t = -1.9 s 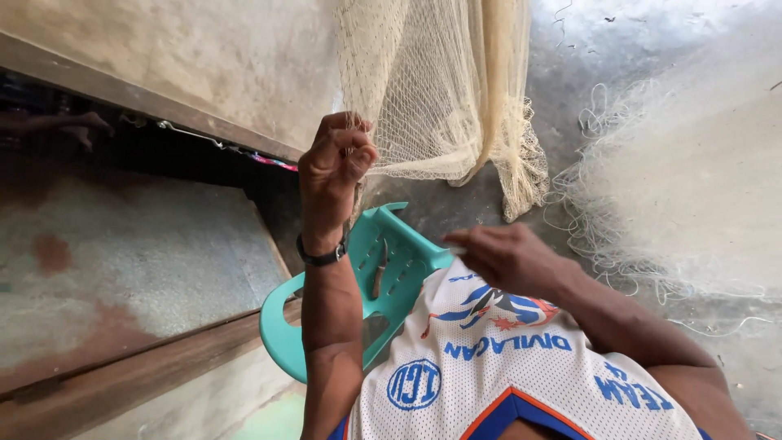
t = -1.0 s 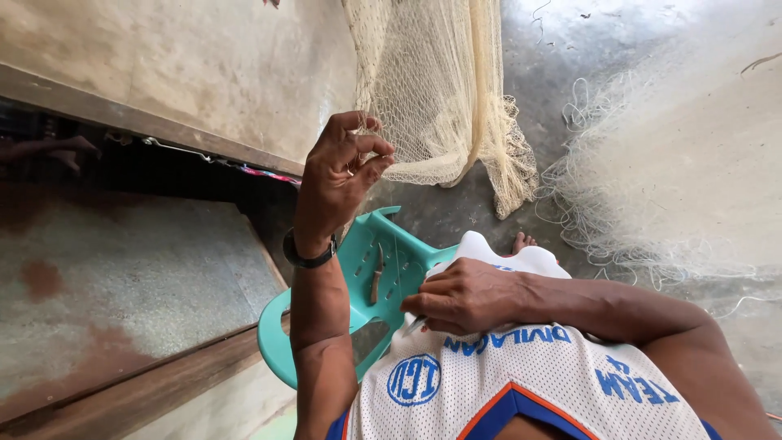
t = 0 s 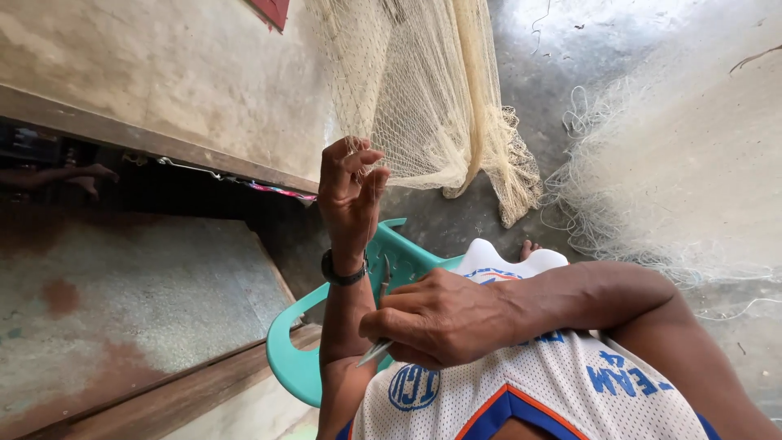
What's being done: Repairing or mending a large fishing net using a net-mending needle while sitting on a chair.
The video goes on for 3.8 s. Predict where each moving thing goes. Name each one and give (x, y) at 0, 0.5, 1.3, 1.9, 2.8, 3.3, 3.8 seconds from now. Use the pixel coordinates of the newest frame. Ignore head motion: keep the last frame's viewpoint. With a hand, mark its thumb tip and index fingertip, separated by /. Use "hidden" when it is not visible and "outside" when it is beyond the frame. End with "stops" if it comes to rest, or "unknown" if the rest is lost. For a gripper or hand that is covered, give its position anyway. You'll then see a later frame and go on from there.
cream fishing net: (425, 104) (419, 108) (408, 114) (411, 123) (389, 109) (390, 123) (411, 122)
gray net-mending needle: (381, 348) (385, 364) (337, 343) (427, 244) (384, 175) (373, 214) (385, 260)
left hand: (381, 170)/(380, 159) (368, 176)/(376, 166) (311, 158)/(308, 156) (319, 183)/(320, 178) (355, 194)/(361, 188) (374, 201)/(380, 201) (385, 190)/(392, 188)
right hand: (393, 348)/(370, 336) (407, 360)/(364, 340) (357, 337)/(313, 326) (438, 254)/(419, 237) (392, 169)/(380, 177) (392, 222)/(376, 211) (386, 310)/(380, 322)

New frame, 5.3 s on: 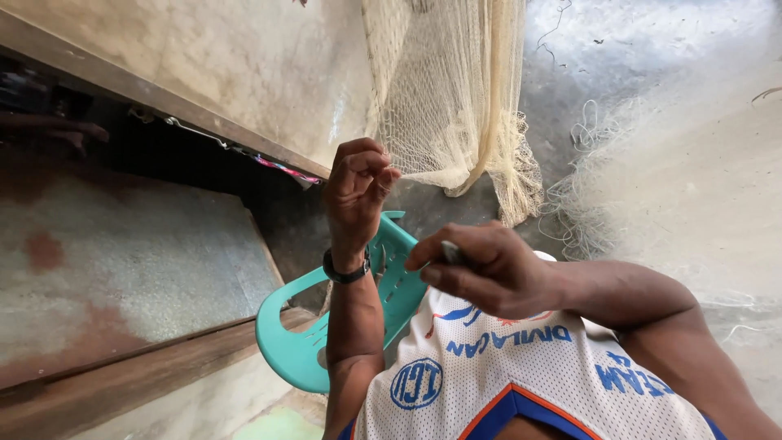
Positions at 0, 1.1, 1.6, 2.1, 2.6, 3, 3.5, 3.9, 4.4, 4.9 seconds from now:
cream fishing net: (452, 108) (448, 102) (424, 110) (421, 110) (419, 121) (424, 113) (440, 106) (430, 103) (414, 89) (430, 95)
gray net-mending needle: (452, 253) (368, 321) (471, 204) (469, 229) (570, 167) (494, 253) (365, 329) (382, 243) (403, 143) (369, 193)
left hand: (397, 171)/(388, 162) (343, 180)/(341, 176) (333, 187)/(337, 184) (332, 178)/(327, 182) (363, 178)/(360, 181) (396, 166)/(381, 157) (381, 178)/(372, 171) (347, 183)/(354, 177) (344, 183)/(353, 175) (370, 172)/(377, 169)
right hand: (427, 267)/(410, 265) (374, 333)/(347, 310) (455, 219)/(424, 214) (470, 252)/(435, 247) (574, 164)/(549, 155) (497, 260)/(454, 240) (383, 321)/(336, 303) (427, 220)/(399, 209) (403, 138)/(392, 141) (404, 186)/(376, 184)

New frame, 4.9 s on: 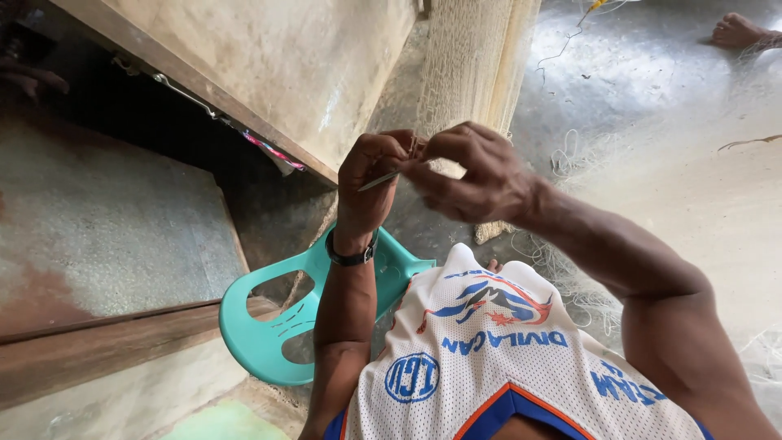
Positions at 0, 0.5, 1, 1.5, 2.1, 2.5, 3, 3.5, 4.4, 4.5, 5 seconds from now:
cream fishing net: (467, 86) (485, 91) (480, 86) (479, 98) (472, 100) (473, 101) (468, 95) (467, 93) (471, 80) stops
gray net-mending needle: (393, 175) (414, 186) (454, 156) (455, 197) (493, 207) (517, 229) (395, 286) (416, 275) (501, 129) (512, 127) (546, 126)
left hand: (394, 155)/(400, 153) (405, 148)/(411, 149) (389, 147)/(393, 143) (389, 151)/(391, 146) (397, 159)/(383, 145) (403, 151)/(396, 145) (386, 158)/(378, 145) (345, 147)/(333, 136) (368, 121)/(363, 115) (375, 117)/(369, 114) (382, 93)/(379, 95)
right hand: (430, 172)/(403, 167) (409, 237)/(394, 236) (462, 168)/(455, 154) (441, 203)/(430, 195) (470, 221)/(454, 218) (487, 238)/(471, 239) (399, 300)/(365, 276) (421, 279)/(383, 263) (476, 127)/(472, 136) (488, 121)/(483, 131) (522, 107)/(517, 115)

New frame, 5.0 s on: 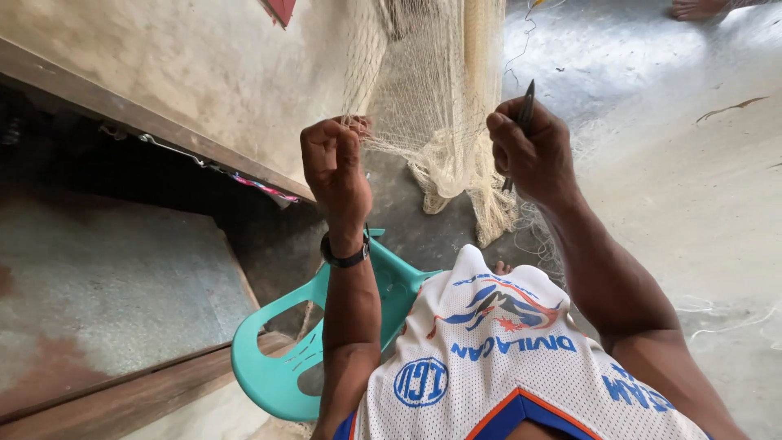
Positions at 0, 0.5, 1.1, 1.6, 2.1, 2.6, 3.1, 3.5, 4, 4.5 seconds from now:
cream fishing net: (434, 104) (431, 109) (454, 114) (482, 114) (466, 125) (471, 115) (470, 107) (457, 109) (424, 117) (366, 122)
gray net-mending needle: (519, 132) (526, 109) (573, 138) (618, 136) (604, 129) (588, 135) (576, 127) (578, 120) (701, 109) (420, 109)
left hand: (353, 127)/(350, 129) (364, 140)/(351, 137) (382, 95)/(374, 95) (428, 117)/(433, 116) (436, 144)/(438, 116) (410, 133)/(408, 132) (430, 141)/(419, 123) (413, 135)/(411, 130) (367, 168)/(366, 160) (334, 201)/(330, 192)
right hand: (494, 117)/(490, 126) (496, 97)/(504, 112) (559, 115)/(559, 128) (603, 110)/(607, 122) (589, 103)/(597, 112) (568, 110)/(574, 122) (551, 108)/(559, 116) (554, 95)/(561, 107) (740, 59)/(709, 64) (372, 129)/(385, 135)

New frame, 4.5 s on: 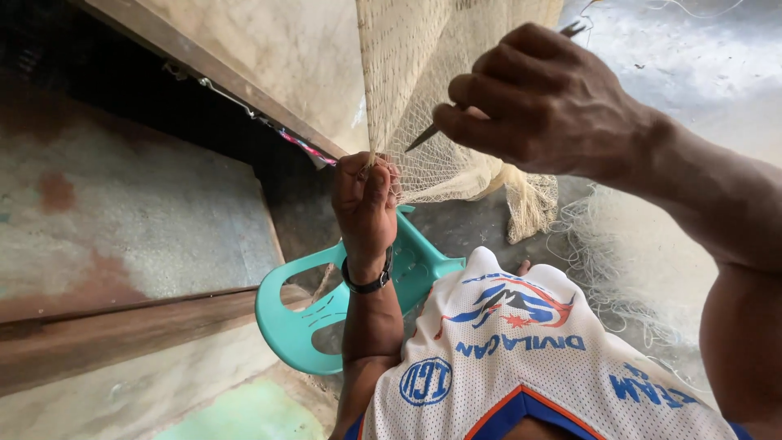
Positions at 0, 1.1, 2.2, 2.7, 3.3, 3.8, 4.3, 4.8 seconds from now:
cream fishing net: (428, 95) (455, 55) (483, 93) (477, 96) (493, 98) (489, 100) (494, 103) (506, 106)
gray net-mending needle: (495, 88) (453, 123) hidden (377, 330) (446, 195) (468, 182) (599, 203) (529, 228)
left hand: (380, 172)/(377, 162) (394, 163)/(391, 159) (398, 138)/(398, 136) (399, 146)/(399, 139) (424, 155)/(413, 147) (432, 158)/(419, 149) (446, 156)/(431, 147) (453, 151)/(445, 140)
right hand: (438, 102)/(450, 111) (422, 155)/(418, 158) (410, 336)/(390, 335) (401, 325)/(368, 312) (452, 205)/(440, 191) (475, 192)/(479, 159) (610, 205)/(592, 192) (508, 234)/(493, 221)

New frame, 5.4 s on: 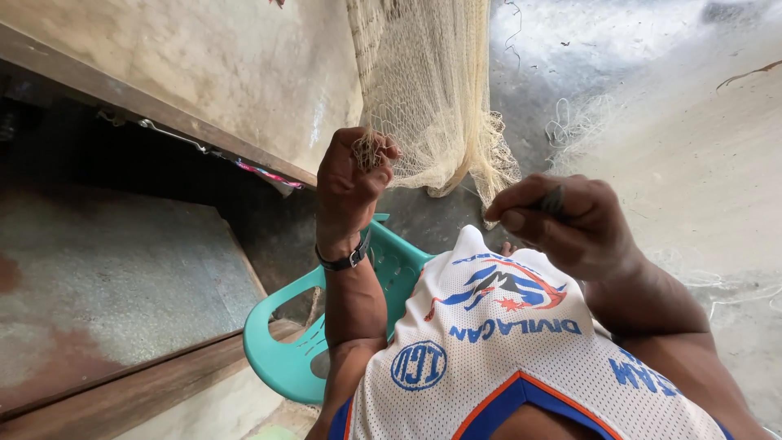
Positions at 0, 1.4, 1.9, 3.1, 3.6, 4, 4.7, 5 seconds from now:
cream fishing net: (434, 100) (414, 112) (428, 102) (421, 103) (428, 92) (424, 86) (431, 81) (436, 77)
gray net-mending needle: (551, 202) (623, 236) (625, 235) (617, 213) (444, 332) (378, 336) (344, 337) (341, 328)
left hand: (386, 169)/(375, 135) (391, 164)/(376, 139) (403, 153)/(383, 136) (389, 146)/(359, 138) (380, 134)/(370, 135) (381, 138)/(371, 132) (387, 139)/(380, 138) (384, 149)/(383, 148)
right hand: (503, 217)/(489, 213) (559, 252)/(541, 235) (569, 247)/(548, 240) (571, 231)/(550, 217) (422, 343)/(396, 324) (380, 346)/(350, 319) (349, 332)/(337, 317) (362, 335)/(325, 302)

